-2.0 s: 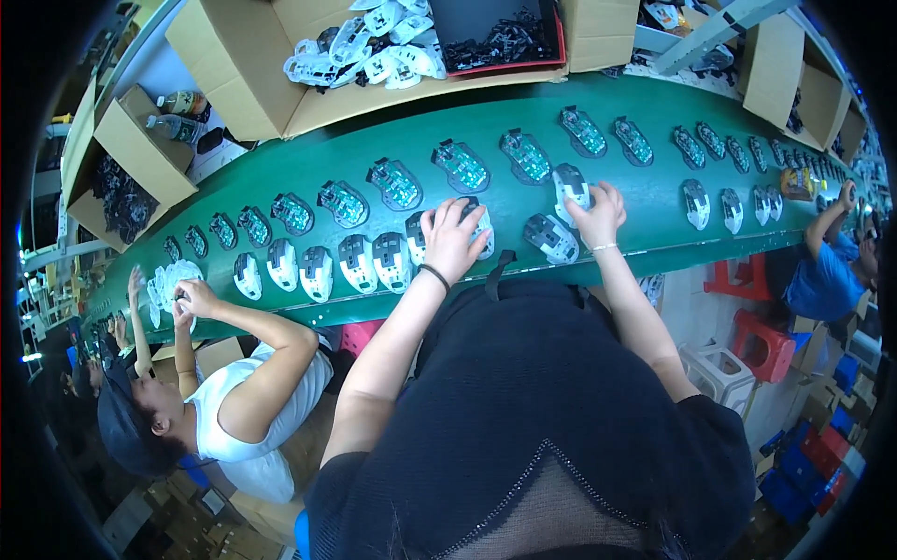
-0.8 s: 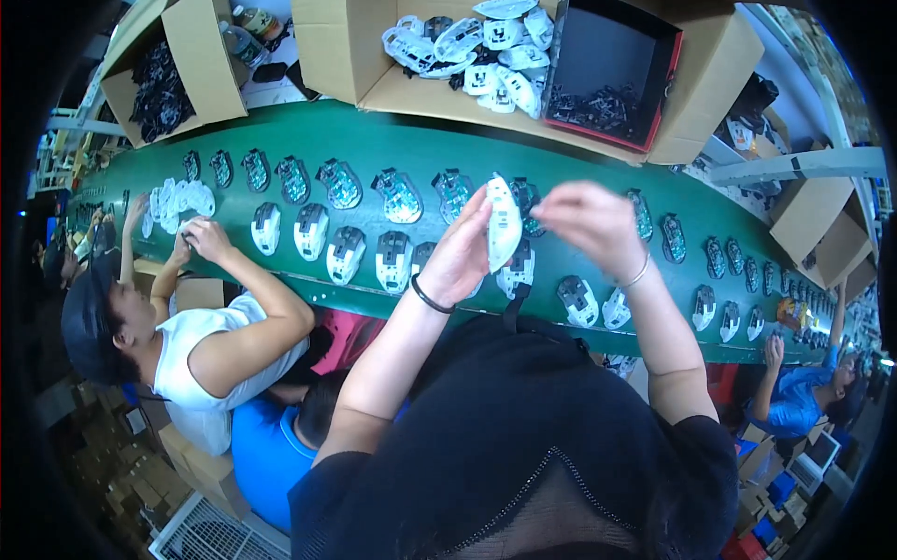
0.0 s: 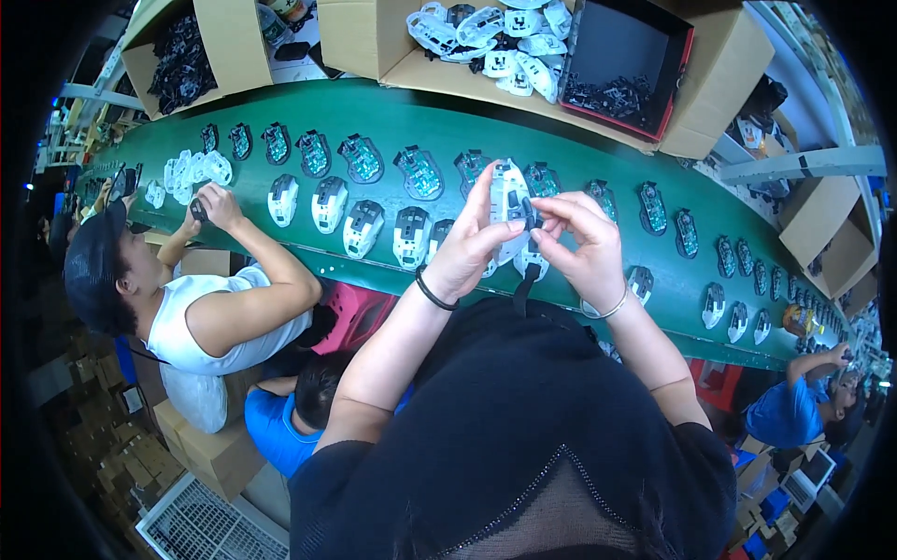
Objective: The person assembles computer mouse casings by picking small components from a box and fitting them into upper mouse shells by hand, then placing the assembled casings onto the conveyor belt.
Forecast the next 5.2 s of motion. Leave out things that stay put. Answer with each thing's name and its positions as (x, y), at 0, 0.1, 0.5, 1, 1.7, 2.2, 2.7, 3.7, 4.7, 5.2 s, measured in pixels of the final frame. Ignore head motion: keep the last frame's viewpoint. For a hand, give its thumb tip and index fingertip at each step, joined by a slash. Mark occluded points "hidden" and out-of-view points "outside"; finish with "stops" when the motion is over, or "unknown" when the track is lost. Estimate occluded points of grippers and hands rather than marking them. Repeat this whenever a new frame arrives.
white and black mouse shell: (509, 204) (508, 203) (505, 204) (499, 206) (490, 202) (470, 199) (458, 200) (375, 179) (409, 205) (409, 215)
black side button piece: (528, 213) (529, 213) (526, 218) (513, 215) (502, 206) (476, 202) (465, 199) hidden hidden hidden
small black plastic insert: hidden hidden hidden hidden hidden hidden hidden (409, 76) (394, 206) (399, 220)
left hand: (519, 227)/(497, 168) (518, 226)/(491, 164) (523, 240)/(487, 159) (512, 241)/(479, 164) (493, 238)/(476, 161) (468, 239)/(467, 165) (464, 235)/(448, 166) (353, 176)/(366, 158) (411, 241)/(395, 180) (402, 238)/(398, 181)
right hand: (538, 235)/(536, 199) (535, 236)/(533, 199) (533, 245)/(537, 203) (527, 242)/(525, 203) (498, 224)/(502, 168) (477, 222)/(476, 173) (462, 218)/(460, 175) (418, 64)/(408, 61) (426, 224)/(404, 206) (423, 215)/(410, 206)

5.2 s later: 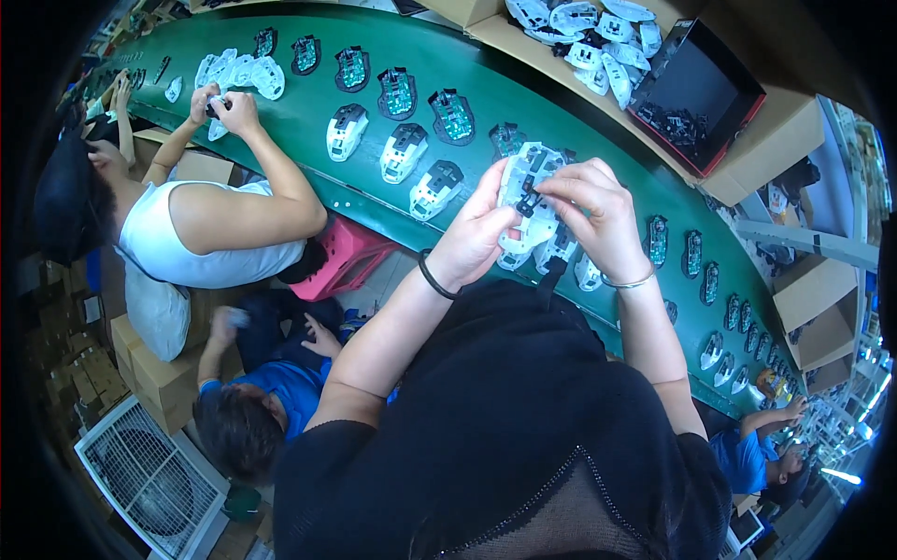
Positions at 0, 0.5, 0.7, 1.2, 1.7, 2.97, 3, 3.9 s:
white and black mouse shell: (530, 193) (530, 182) (528, 186) (516, 188) (516, 184) (659, 317) (657, 313) hidden
white and black mouse shell: hidden hidden hidden hidden hidden (525, 230) (526, 229) (579, 220)
left hand: (521, 215)/(522, 156) (526, 213)/(524, 155) (522, 211)/(521, 156) (507, 212)/(510, 161) (507, 209)/(508, 154) (528, 266)/(555, 244) (538, 266)/(564, 245) (572, 190)/(590, 192)
right hand: (554, 200)/(548, 187) (555, 205)/(540, 183) (545, 201)/(536, 180) (532, 202)/(527, 185) (531, 210)/(551, 163) (635, 316)/(660, 306) (640, 318)/(663, 308) (687, 126)/(689, 125)

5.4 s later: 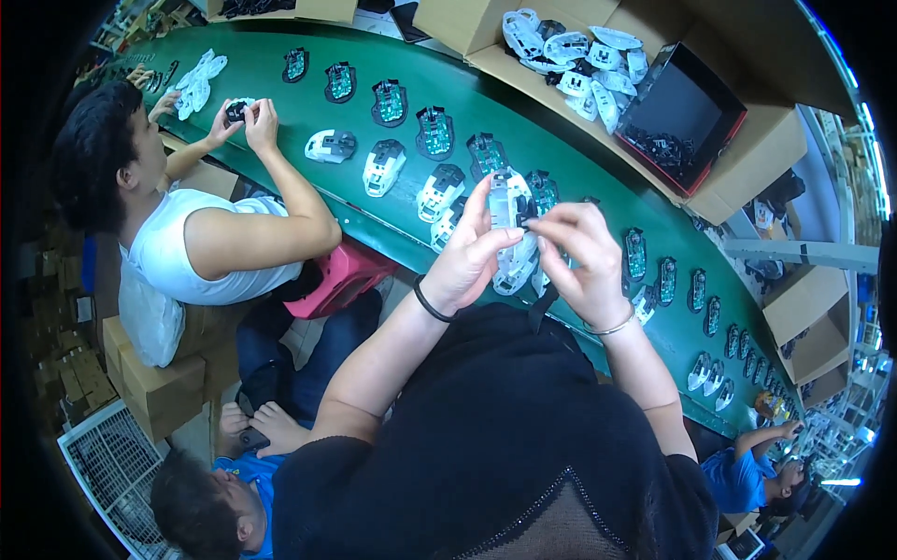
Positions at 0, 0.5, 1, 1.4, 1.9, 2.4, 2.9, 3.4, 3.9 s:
white and black mouse shell: (510, 213) (514, 218) (517, 207) (473, 189) (444, 159) (499, 161) (537, 206) (525, 216) (523, 202)
black side button piece: (526, 213) (532, 226) (531, 215) (482, 196) (451, 157) hidden hidden hidden hidden
small black plastic insert: hidden hidden hidden hidden (537, 70) (543, 151) (551, 213) (525, 217) (522, 204)
left hand: (520, 235)/(503, 177) (533, 253)/(507, 176) (521, 239)/(516, 164) (475, 217)/(464, 169) (439, 153)/(437, 139) (497, 173)/(498, 135) (528, 232)/(535, 176) (519, 242)/(527, 180) (511, 226)/(519, 170)
right hand: (547, 243)/(545, 214) (535, 227)/(550, 209) (523, 229)/(530, 180) (489, 205)/(483, 183) (543, 64)/(537, 60) (560, 150)/(556, 140) (573, 223)/(569, 209) (545, 222)/(536, 208) (540, 220)/(543, 185)

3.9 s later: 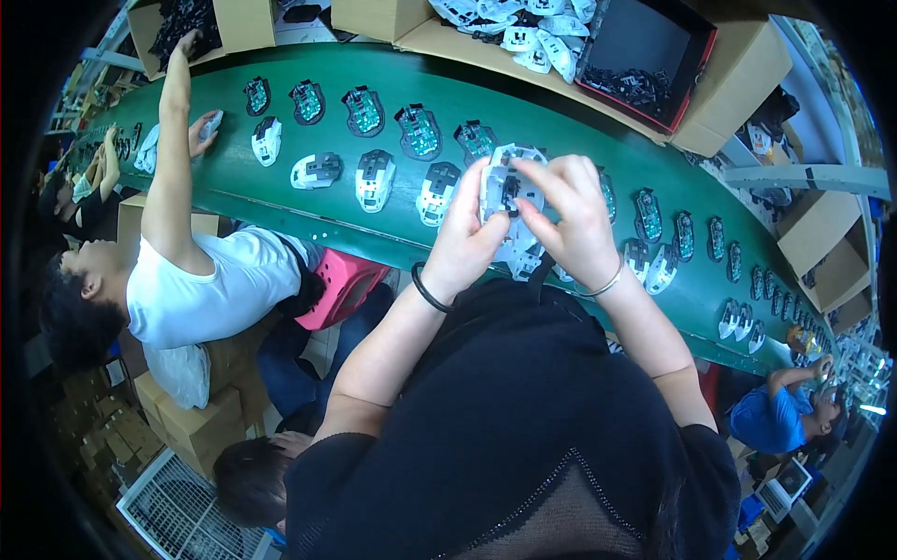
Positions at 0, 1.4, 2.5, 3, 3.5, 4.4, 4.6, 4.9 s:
white and black mouse shell: (510, 190) (663, 273) (654, 275) stops
white and black mouse shell: hidden (516, 236) (508, 144) (487, 171) (485, 167) (494, 166) (503, 162) (520, 170)
black side button piece: hidden hidden (548, 131) (501, 173) (508, 169) (506, 171) (506, 175) (506, 181)
left hand: (504, 215)/(500, 157) (524, 212)/(530, 204) (508, 152)/(491, 113) (501, 190)/(468, 141) (508, 191)/(469, 134) (503, 204)/(486, 131) (503, 204)/(492, 131) (499, 195)/(497, 142)
right hand: (532, 205)/(526, 169) (664, 266)/(680, 263) (559, 125)/(561, 119) (498, 165)/(513, 150) (515, 173)/(524, 160) (504, 194)/(523, 145) (504, 200)/(521, 148) (515, 199)/(518, 150)

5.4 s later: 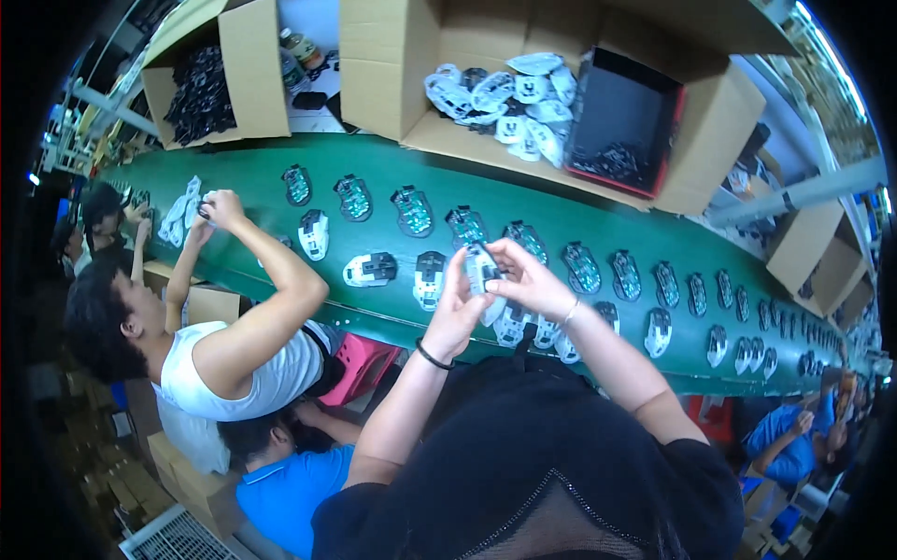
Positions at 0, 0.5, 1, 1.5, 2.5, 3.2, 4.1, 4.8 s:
white and black mouse shell: (484, 274) (412, 268) (446, 236) (516, 266) (527, 270) (522, 274) (659, 330) hidden
white and black mouse shell: hidden hidden hidden hidden hidden hidden (502, 289) (478, 266)
black side button piece: (491, 273) (418, 257) hidden hidden hidden hidden hidden hidden
small black plastic insert: hidden hidden (485, 173) (552, 268) (523, 278) (517, 276) hidden hidden
left hand: (491, 296)/(468, 247) (410, 269)/(389, 247) (443, 241)/(438, 216) (508, 288)/(507, 234) (515, 293)/(512, 244) (507, 293)/(504, 248) (501, 308)/(508, 291) (457, 245)/(470, 235)
right hand: (490, 281)/(486, 251) (471, 125)/(472, 125) (503, 173)/(495, 166) (555, 277)/(553, 259) (529, 279)/(533, 264) (526, 284)/(534, 246) (663, 335)/(686, 323) (606, 149)/(604, 144)

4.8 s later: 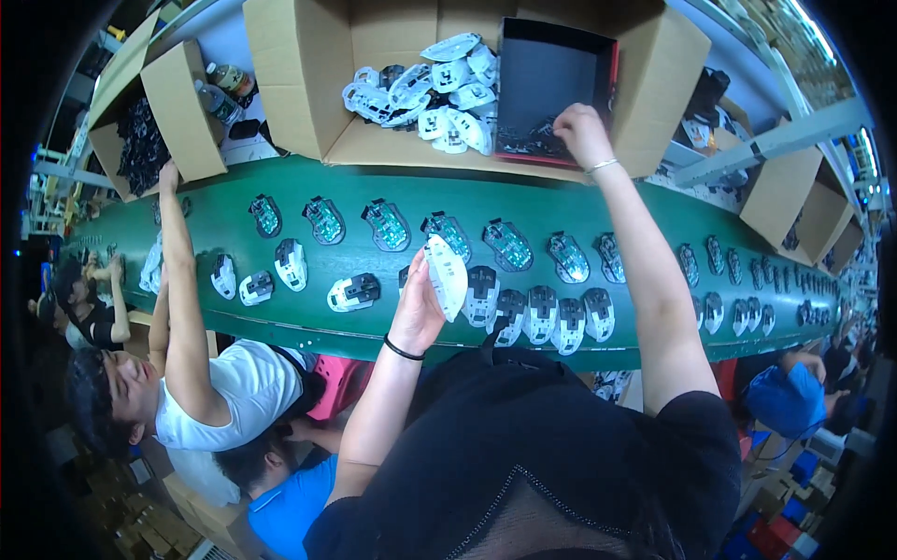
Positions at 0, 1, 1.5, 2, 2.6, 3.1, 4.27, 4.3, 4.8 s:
white and black mouse shell: (446, 276) (448, 285) (440, 288) (432, 289) (400, 288) (328, 296) (381, 297) (384, 297) (396, 294)
black side button piece: hidden hidden (464, 284) (449, 279) (413, 280) hidden hidden hidden hidden
small black plastic insert: hidden hidden hidden hidden hidden hidden (372, 319) (373, 318) (385, 301)
left hand: (420, 260)/(433, 245) (445, 296)/(440, 240) (452, 316)/(431, 242) (446, 322)/(421, 240) (413, 319)/(384, 246) (327, 297)/(311, 272) (391, 319)/(372, 262) (392, 320)/(373, 262) (399, 318)/(377, 257)
right hand: (562, 131)/(559, 126) (466, 282)/(448, 273) (466, 294)/(463, 267) (446, 304)/(439, 250) (410, 299)/(402, 257) (387, 126)/(388, 126) (390, 311)/(362, 306) (393, 316)/(363, 310) (410, 302)/(383, 293)

